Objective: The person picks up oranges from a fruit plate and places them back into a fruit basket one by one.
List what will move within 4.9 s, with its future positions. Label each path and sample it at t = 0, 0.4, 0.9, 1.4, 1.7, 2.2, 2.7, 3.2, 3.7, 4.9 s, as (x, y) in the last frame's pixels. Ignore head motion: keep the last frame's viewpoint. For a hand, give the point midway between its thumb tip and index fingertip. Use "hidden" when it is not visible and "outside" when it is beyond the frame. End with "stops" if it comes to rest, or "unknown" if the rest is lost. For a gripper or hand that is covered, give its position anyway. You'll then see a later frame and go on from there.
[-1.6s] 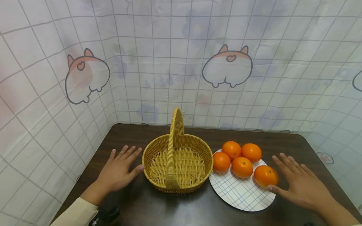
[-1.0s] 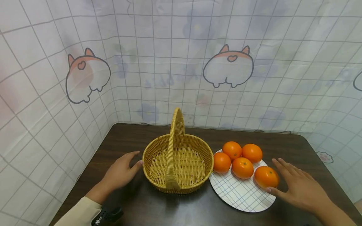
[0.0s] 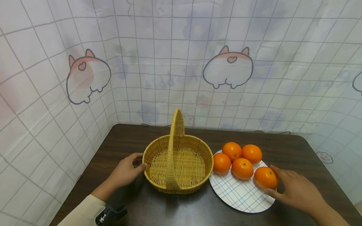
orange: (266, 178) (266, 179) (265, 178) (265, 171) (262, 169) (256, 166) (249, 163) (241, 160) (234, 158) (220, 157)
right hand: (262, 175) (262, 176) (261, 176) (261, 170) (258, 166) (254, 162) (248, 160) (239, 158) (232, 156) (218, 153)

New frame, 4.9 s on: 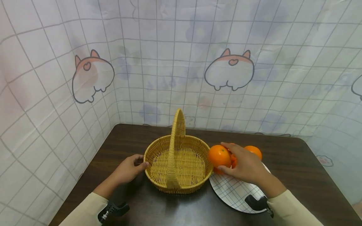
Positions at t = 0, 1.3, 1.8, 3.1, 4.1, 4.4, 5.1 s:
orange: (219, 157) (211, 159) (160, 165) stops
right hand: (218, 154) (208, 155) (209, 155) (221, 160) (240, 157) (246, 155) (252, 152)

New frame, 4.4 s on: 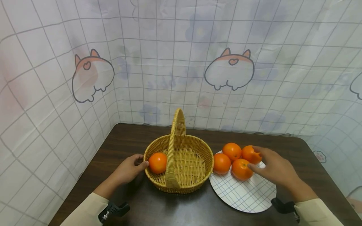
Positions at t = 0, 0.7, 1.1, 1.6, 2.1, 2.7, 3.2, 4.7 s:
orange: (252, 155) (252, 155) (252, 155) (252, 155) (251, 155) (254, 154) (256, 152) (239, 152)
right hand: (246, 154) (251, 152) (252, 152) (249, 152) (248, 152) (250, 152) (252, 149) (238, 148)

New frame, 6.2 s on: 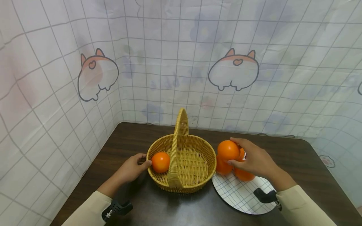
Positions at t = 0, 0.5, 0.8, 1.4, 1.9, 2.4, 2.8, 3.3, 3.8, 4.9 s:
orange: (228, 151) (226, 151) (222, 151) (216, 153) (214, 153) (176, 173) stops
right hand: (227, 149) (224, 148) (221, 148) (216, 150) (213, 150) (215, 150) (221, 151) (228, 153) (236, 157) (242, 164)

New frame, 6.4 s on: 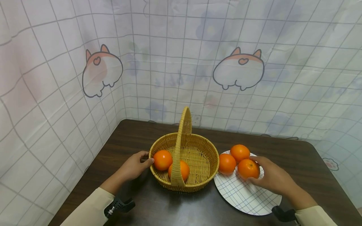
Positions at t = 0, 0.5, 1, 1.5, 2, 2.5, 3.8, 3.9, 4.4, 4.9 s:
orange: (248, 169) (250, 166) (250, 160) (246, 157) (238, 154) (231, 153) (215, 154) (214, 154) (206, 160) (203, 166)
right hand: (245, 167) (247, 162) (247, 157) (243, 153) (236, 150) (230, 150) (214, 152) (213, 152) (210, 153) (214, 154)

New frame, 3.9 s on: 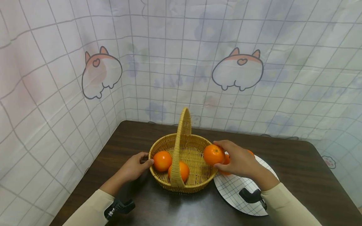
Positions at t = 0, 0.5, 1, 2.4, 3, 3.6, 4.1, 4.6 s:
orange: (214, 155) (205, 161) (203, 167) stops
orange: (250, 153) (250, 153) (250, 153) (250, 153) (250, 153) (243, 161) stops
right hand: (213, 153) (210, 154) (213, 155) (236, 155) (241, 155) stops

